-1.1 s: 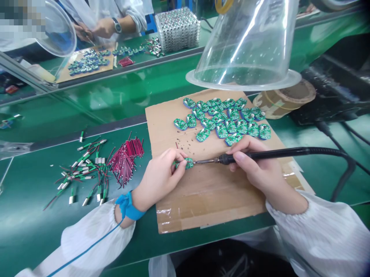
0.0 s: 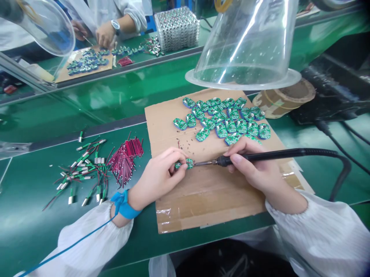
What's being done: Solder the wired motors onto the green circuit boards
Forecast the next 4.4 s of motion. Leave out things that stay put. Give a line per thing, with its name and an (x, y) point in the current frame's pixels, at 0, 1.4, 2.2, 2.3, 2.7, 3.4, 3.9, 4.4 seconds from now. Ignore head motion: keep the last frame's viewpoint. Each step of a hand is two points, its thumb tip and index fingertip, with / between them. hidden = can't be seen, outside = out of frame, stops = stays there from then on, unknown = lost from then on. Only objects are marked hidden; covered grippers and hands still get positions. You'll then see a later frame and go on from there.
black soldering iron: (244, 158) (263, 144) (239, 149) (232, 154) (202, 159) (202, 164) (203, 163) (245, 150)
green circuit board with wired motor: (187, 164) (180, 179) (34, 91) stops
green circuit board: (180, 124) (180, 124) (180, 124) (180, 124) (188, 151) (189, 160) stops
short red wire: hidden hidden hidden hidden hidden (170, 163) (182, 159) hidden
left hand: (183, 167)/(184, 169) (170, 178)/(179, 174) (142, 143)/(141, 145) (114, 139)/(115, 144) (128, 154)/(128, 153) (171, 170)/(174, 165) (182, 165)/(180, 169) (180, 166)/(180, 169)
right hand: (230, 155)/(231, 159) (255, 136)/(251, 139) (227, 149)/(221, 144) (216, 154)/(212, 149) (196, 156)/(181, 153) (192, 163)/(183, 158) (191, 168)/(184, 156) (227, 150)/(234, 135)

